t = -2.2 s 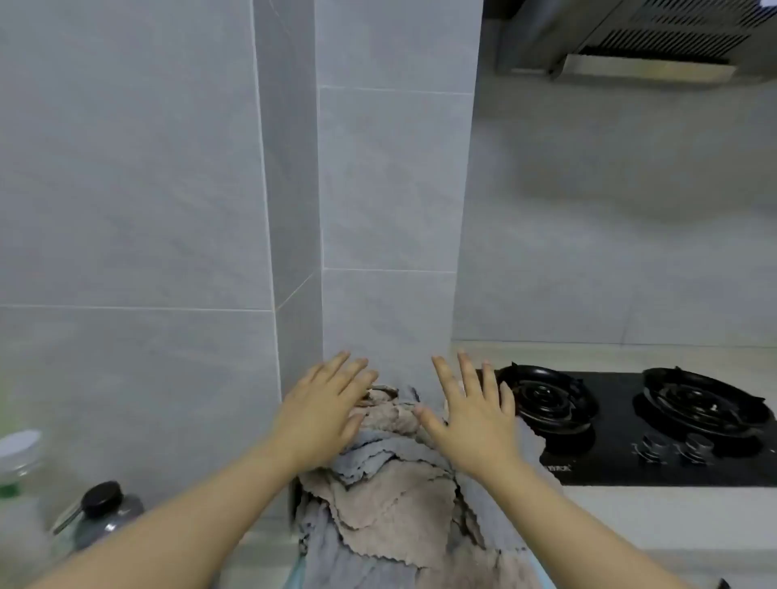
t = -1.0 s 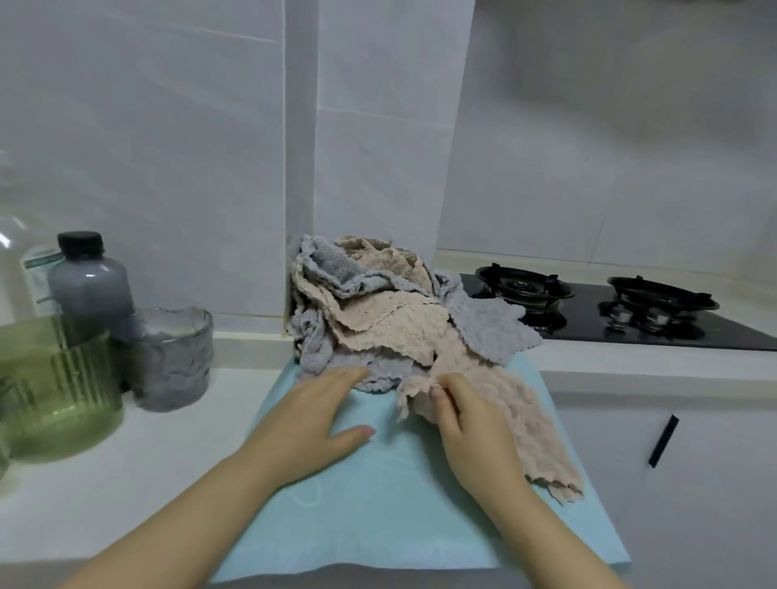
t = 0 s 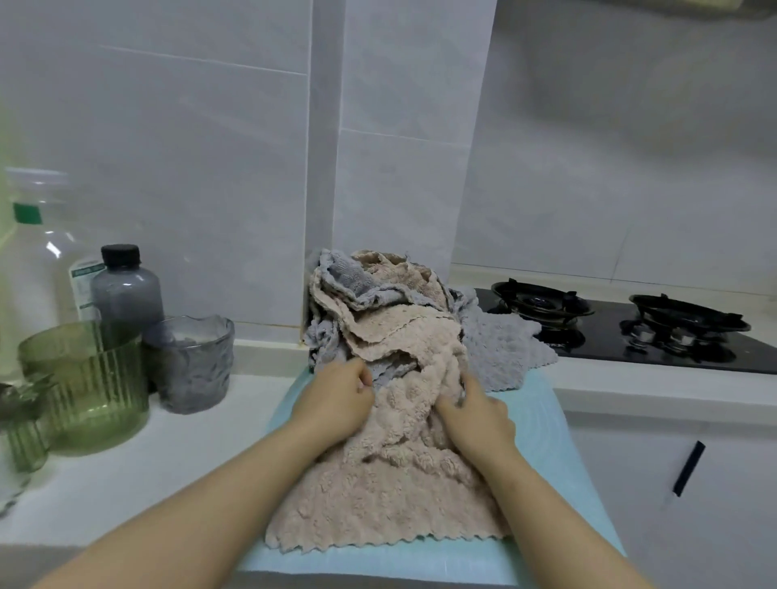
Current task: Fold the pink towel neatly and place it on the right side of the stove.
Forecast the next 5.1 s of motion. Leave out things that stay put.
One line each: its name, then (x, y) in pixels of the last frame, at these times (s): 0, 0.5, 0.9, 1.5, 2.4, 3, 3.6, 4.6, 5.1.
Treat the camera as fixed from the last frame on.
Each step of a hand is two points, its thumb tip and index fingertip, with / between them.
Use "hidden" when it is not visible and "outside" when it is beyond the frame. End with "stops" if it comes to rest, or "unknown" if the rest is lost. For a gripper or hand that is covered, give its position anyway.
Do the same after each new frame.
pink towel: (395, 468) (411, 469) (386, 422) (378, 453) (387, 401) (382, 393) (400, 473) (378, 465) (374, 465)
left hand: (363, 381)/(369, 383) (377, 386)/(376, 381) (322, 331)/(323, 316) (353, 369)/(361, 362) (358, 420)/(343, 413) (326, 454)/(335, 433) (325, 371)/(330, 379) (311, 355)/(302, 320) (297, 377)/(304, 363)
right hand: (441, 391)/(454, 368) (460, 392)/(452, 344) (458, 366)/(450, 319) (405, 386)/(402, 366) (433, 423)/(434, 417) (440, 465)/(434, 454) (491, 397)/(487, 409) (451, 397)/(442, 373) (451, 396)/(446, 376)

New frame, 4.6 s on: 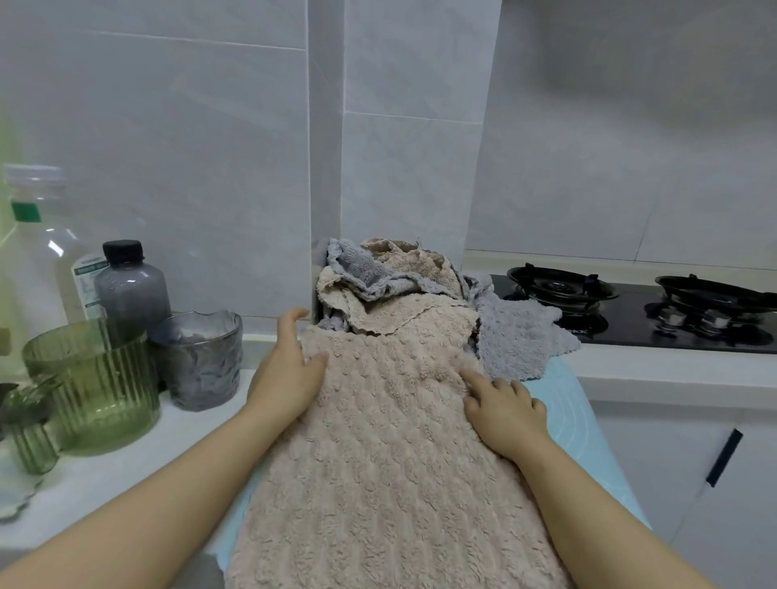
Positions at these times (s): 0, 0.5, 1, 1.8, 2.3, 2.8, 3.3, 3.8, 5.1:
pink towel: (395, 461) (390, 461) (405, 471) (403, 456) (428, 493) (411, 454) (410, 456) (430, 426) (366, 421)
left hand: (322, 348)/(311, 313) (309, 372)/(315, 357) (349, 477)/(368, 471) (302, 498)/(328, 498) (335, 433)/(324, 431) (324, 372)/(312, 393) (320, 390)/(321, 394) (330, 365)/(336, 366) (320, 370)/(337, 394)
right hand: (469, 389)/(459, 363) (469, 388)/(463, 366) (489, 530)/(512, 519) (553, 488)/(552, 522) (532, 448)/(540, 459) (522, 404)/(534, 427) (503, 403)/(521, 411) (521, 367)/(525, 355) (394, 345)/(391, 302)

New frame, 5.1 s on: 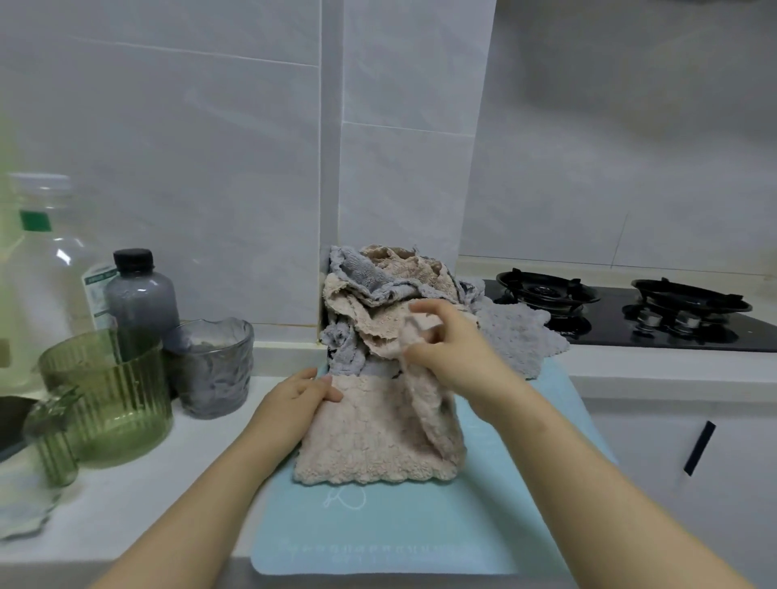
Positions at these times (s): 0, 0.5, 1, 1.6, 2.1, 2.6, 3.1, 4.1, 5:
pink towel: (382, 423) (374, 425) (367, 424) (379, 405) (447, 308) (774, 326) outside outside outside
left hand: (333, 375)/(351, 398) (339, 382)/(336, 410) (314, 388)/(325, 366) (347, 425)/(336, 381) (406, 354)/(399, 321) (708, 318)/(654, 295) outside outside (768, 294)/(759, 285)
right hand: (409, 349)/(405, 308) (422, 352)/(414, 330) (398, 399)/(415, 370) (394, 407)/(411, 369) (463, 361)/(471, 346) (769, 354)/(735, 357) outside outside outside/(774, 293)

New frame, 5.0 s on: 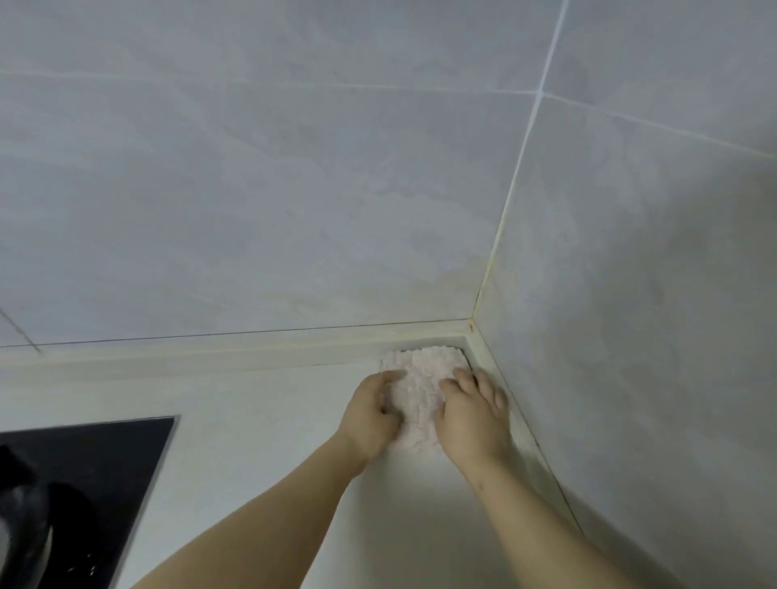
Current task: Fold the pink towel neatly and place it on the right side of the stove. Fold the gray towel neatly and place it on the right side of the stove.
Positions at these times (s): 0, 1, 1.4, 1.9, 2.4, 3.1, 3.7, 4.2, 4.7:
pink towel: (422, 391) (428, 368) stops
left hand: (389, 416)/(402, 376) outside unknown
right hand: (437, 413)/(441, 388) outside/(78, 582) unknown

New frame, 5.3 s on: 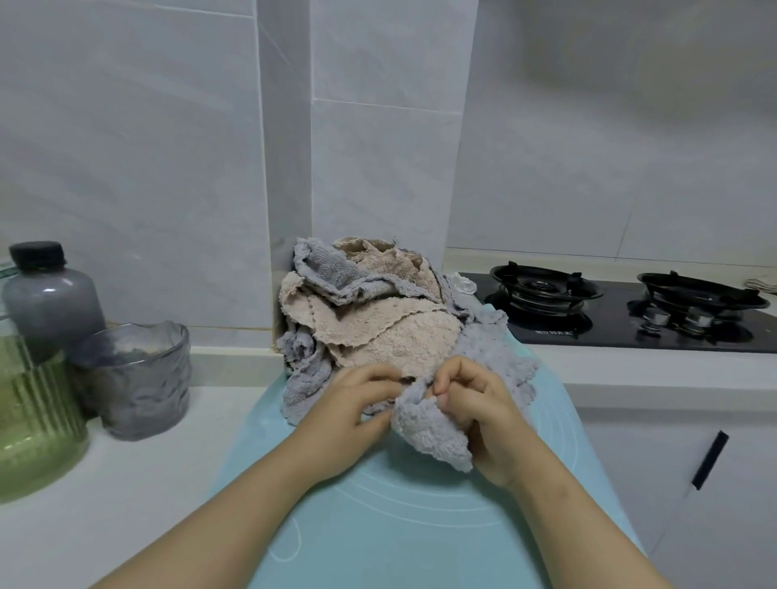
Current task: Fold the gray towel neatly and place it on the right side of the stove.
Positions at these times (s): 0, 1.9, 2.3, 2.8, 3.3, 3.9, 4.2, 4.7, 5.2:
gray towel: (467, 395) (367, 465) (392, 518) (394, 495) (382, 441) (384, 482) (384, 482) (378, 496) (375, 485)
left hand: (404, 408)/(428, 383) (320, 299)/(332, 301) (343, 478)/(354, 400) (325, 426)/(318, 422) (305, 301)/(295, 297) (338, 447)/(345, 444) (314, 561)/(335, 512) outside/(289, 582) outside/(272, 576)
right hand: (435, 413)/(437, 398) (484, 300)/(481, 306) (468, 381)/(462, 385) (464, 333)/(462, 335) (471, 316)/(471, 309) (431, 427)/(434, 430) (430, 540)/(448, 550) outside/(421, 565) (503, 580)/outside

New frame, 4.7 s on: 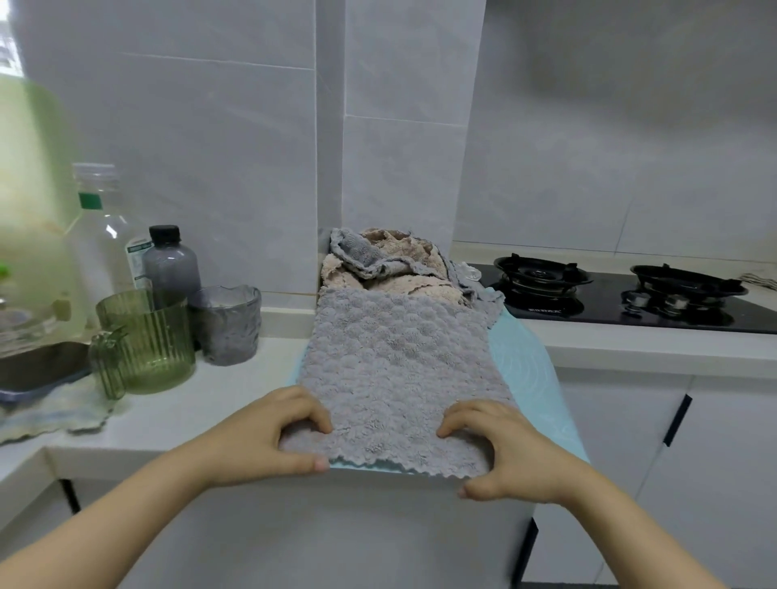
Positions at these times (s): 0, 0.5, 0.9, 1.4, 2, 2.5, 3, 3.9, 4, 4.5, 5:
gray towel: (398, 380) (396, 375) (398, 375) (399, 413) (407, 386) (400, 394) (405, 395) (402, 386) (401, 387) (400, 380) (391, 373)
left hand: (331, 467)/(344, 426) (313, 441)/(333, 424) (301, 403)/(313, 405) (289, 383)/(292, 399) (333, 325)/(323, 342) (331, 339)/(325, 347) (329, 337)/(327, 336) (310, 331)/(321, 333) (306, 336)/(323, 339) (338, 381)/(345, 356) (333, 375)/(343, 352)
right hand: (456, 499)/(425, 432) (478, 444)/(468, 453) (489, 434)/(488, 439) (503, 410)/(532, 428) (494, 349)/(502, 365) (481, 360)/(477, 364) (475, 360)/(476, 359) (477, 343)/(480, 333) (477, 347)/(481, 333) (485, 376)/(478, 335) (458, 330)/(465, 304)

